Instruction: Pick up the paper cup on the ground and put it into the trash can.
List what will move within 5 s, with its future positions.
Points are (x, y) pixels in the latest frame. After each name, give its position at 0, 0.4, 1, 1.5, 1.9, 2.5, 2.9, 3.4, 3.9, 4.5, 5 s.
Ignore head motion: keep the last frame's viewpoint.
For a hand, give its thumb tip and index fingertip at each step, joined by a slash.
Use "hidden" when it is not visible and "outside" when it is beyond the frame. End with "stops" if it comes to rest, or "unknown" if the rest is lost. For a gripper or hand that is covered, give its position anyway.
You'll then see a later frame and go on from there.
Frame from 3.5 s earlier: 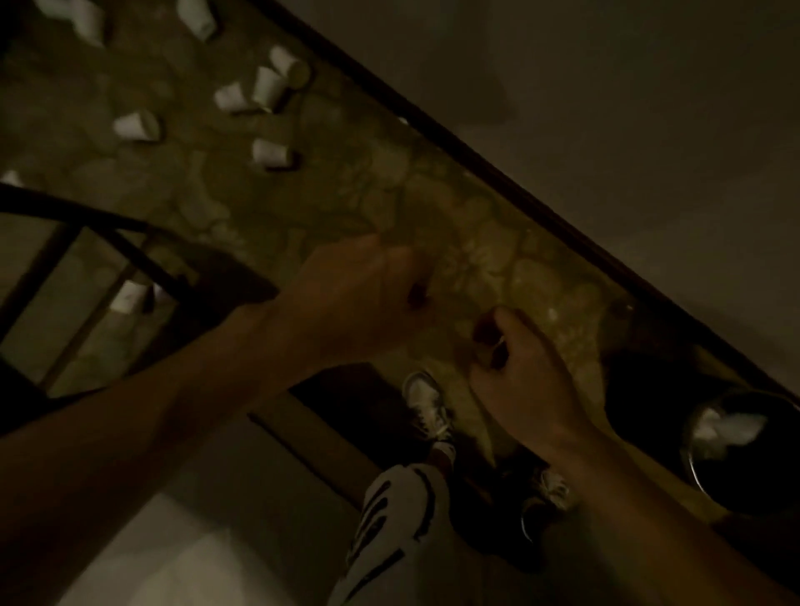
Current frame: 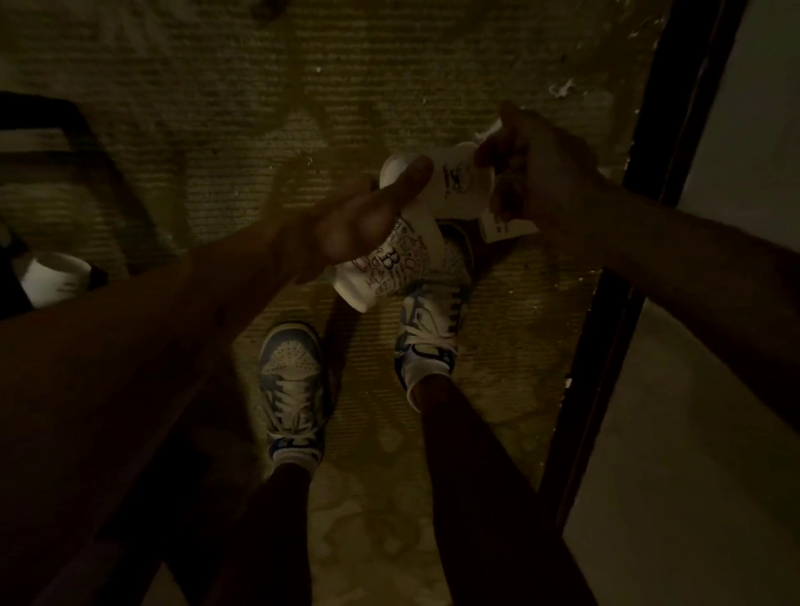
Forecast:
paper cup with letter B doodles: hidden hidden (384, 245) hidden hidden hidden hidden outside outside outside outside
paper cup with small cartoon logo: (440, 182) (433, 177) (424, 169) hidden hidden hidden hidden outside outside outside outside
smiley face paper cup: (504, 215) (504, 215) (507, 189) hidden hidden hidden hidden outside outside outside outside
right hand: (501, 106)/(475, 159) (525, 171)/(520, 189) (481, 185)/(470, 203) unknown

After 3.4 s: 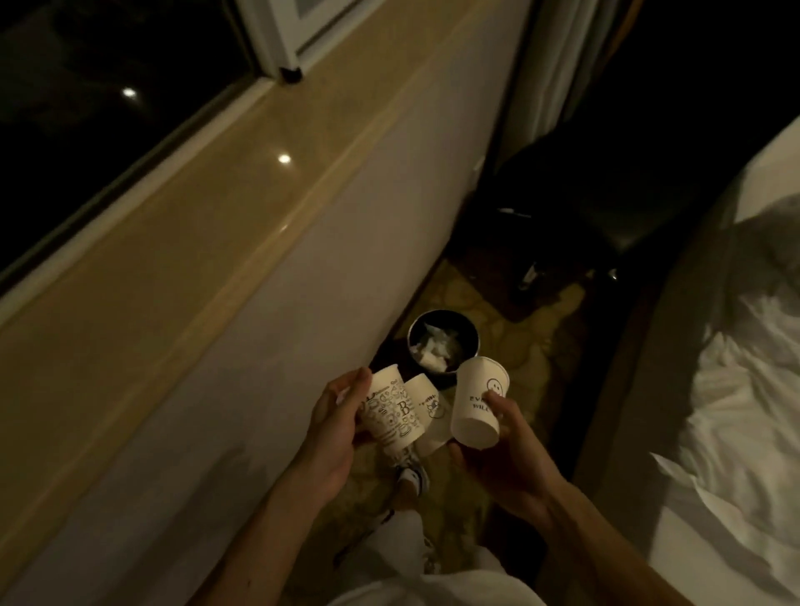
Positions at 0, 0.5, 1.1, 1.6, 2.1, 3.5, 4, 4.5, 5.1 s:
paper cup with letter B doodles: (392, 409) (440, 335) (446, 337) (441, 355) (444, 333) hidden hidden hidden hidden
paper cup with small cartoon logo: (428, 407) (459, 344) (465, 336) (461, 351) (458, 337) hidden hidden hidden hidden
smiley face paper cup: (479, 401) (482, 308) (465, 310) (449, 331) (449, 319) hidden hidden hidden hidden
left hand: (369, 377)/(368, 375) (424, 313)/(429, 320) (433, 319)/(434, 333) (431, 338)/(430, 348) (429, 339)/(427, 350) outside outside outside outside
right hand: (479, 398)/(457, 406) (482, 315)/(473, 336) (462, 315)/(460, 323) (445, 330)/(455, 345) (460, 351)/(459, 346) outside outside outside outside

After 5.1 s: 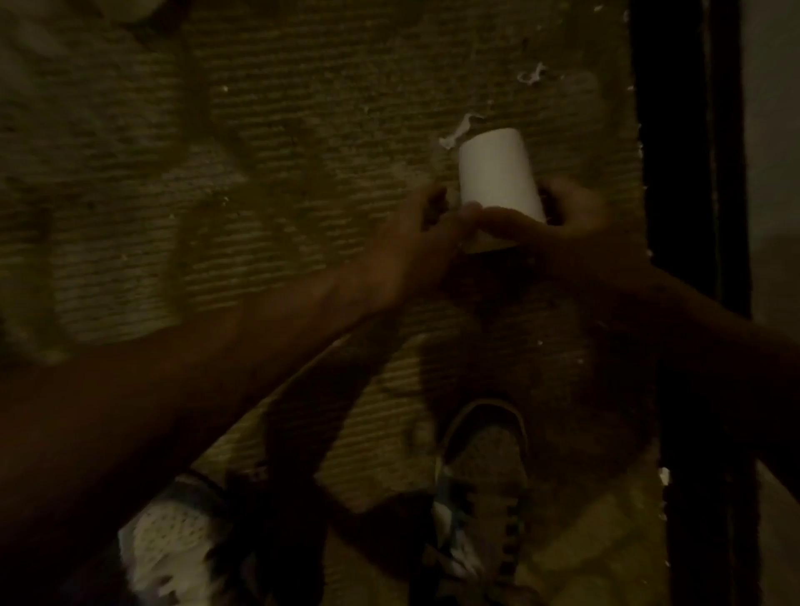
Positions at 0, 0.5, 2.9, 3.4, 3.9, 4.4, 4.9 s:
paper cup with bear drawing: (499, 185) outside hidden hidden outside hidden hidden
left hand: (472, 202)/(449, 187) outside outside unknown
right hand: (478, 204)/(508, 176) (3, 439)/outside unknown

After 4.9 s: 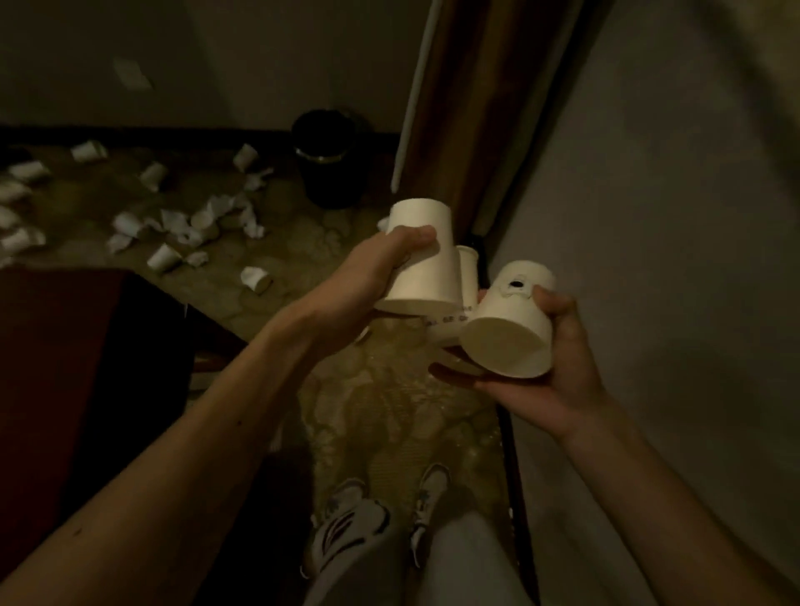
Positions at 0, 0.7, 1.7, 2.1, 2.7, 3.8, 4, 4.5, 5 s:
paper cup with bear drawing: (512, 319) hidden hidden hidden hidden outside outside outside outside
smiley face paper cup: (458, 294) hidden hidden hidden outside outside outside outside outside
paper cup with small cartoon logo: (421, 256) hidden hidden hidden outside outside stops

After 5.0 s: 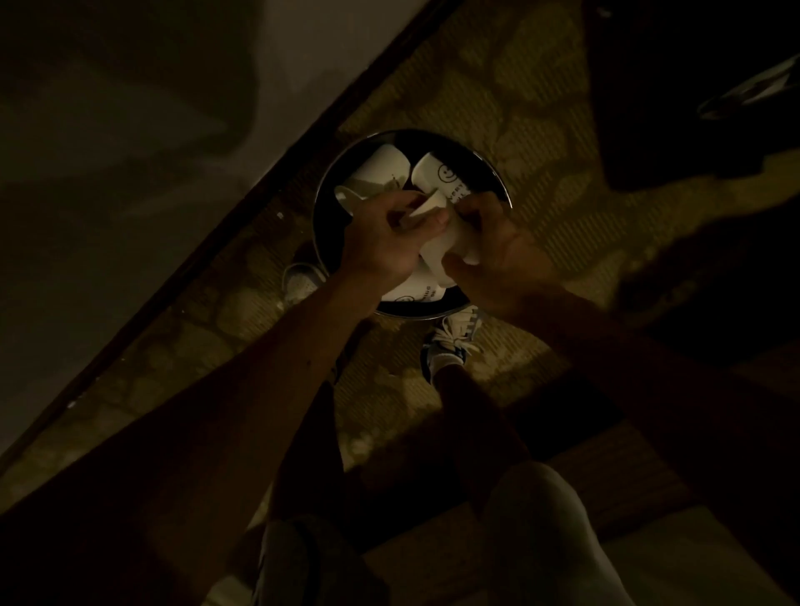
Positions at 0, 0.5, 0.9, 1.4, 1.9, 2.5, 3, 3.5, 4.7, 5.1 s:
paper cup with letter B doodles: hidden hidden hidden hidden hidden hidden hidden (323, 587) (323, 587) outside
left hand: (441, 217)/(435, 205) (444, 233)/(433, 224) (360, 267)/(332, 304) unknown
right hand: (445, 251)/(454, 204) (470, 256)/(471, 216) (417, 313)/(434, 282) unknown

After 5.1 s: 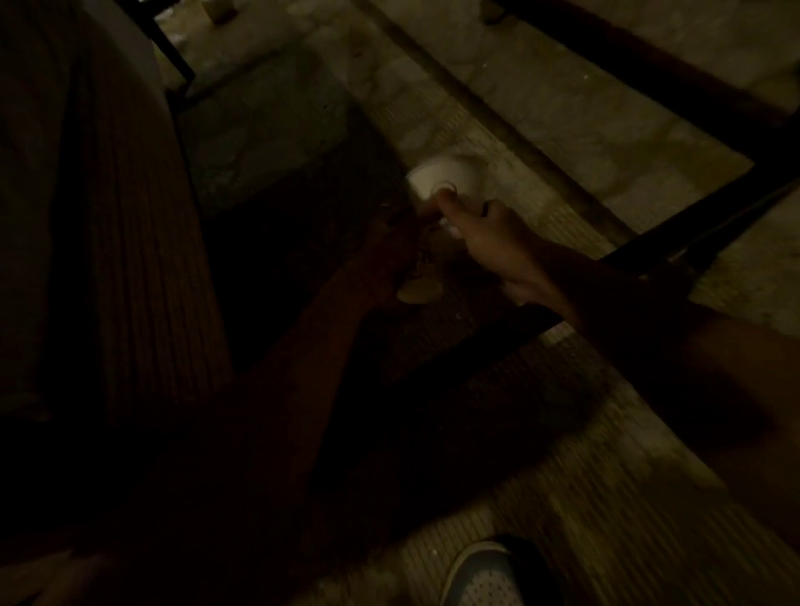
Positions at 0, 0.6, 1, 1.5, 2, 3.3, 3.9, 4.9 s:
paper cup with letter B doodles: (413, 316) outside outside outside outside hidden hidden hidden

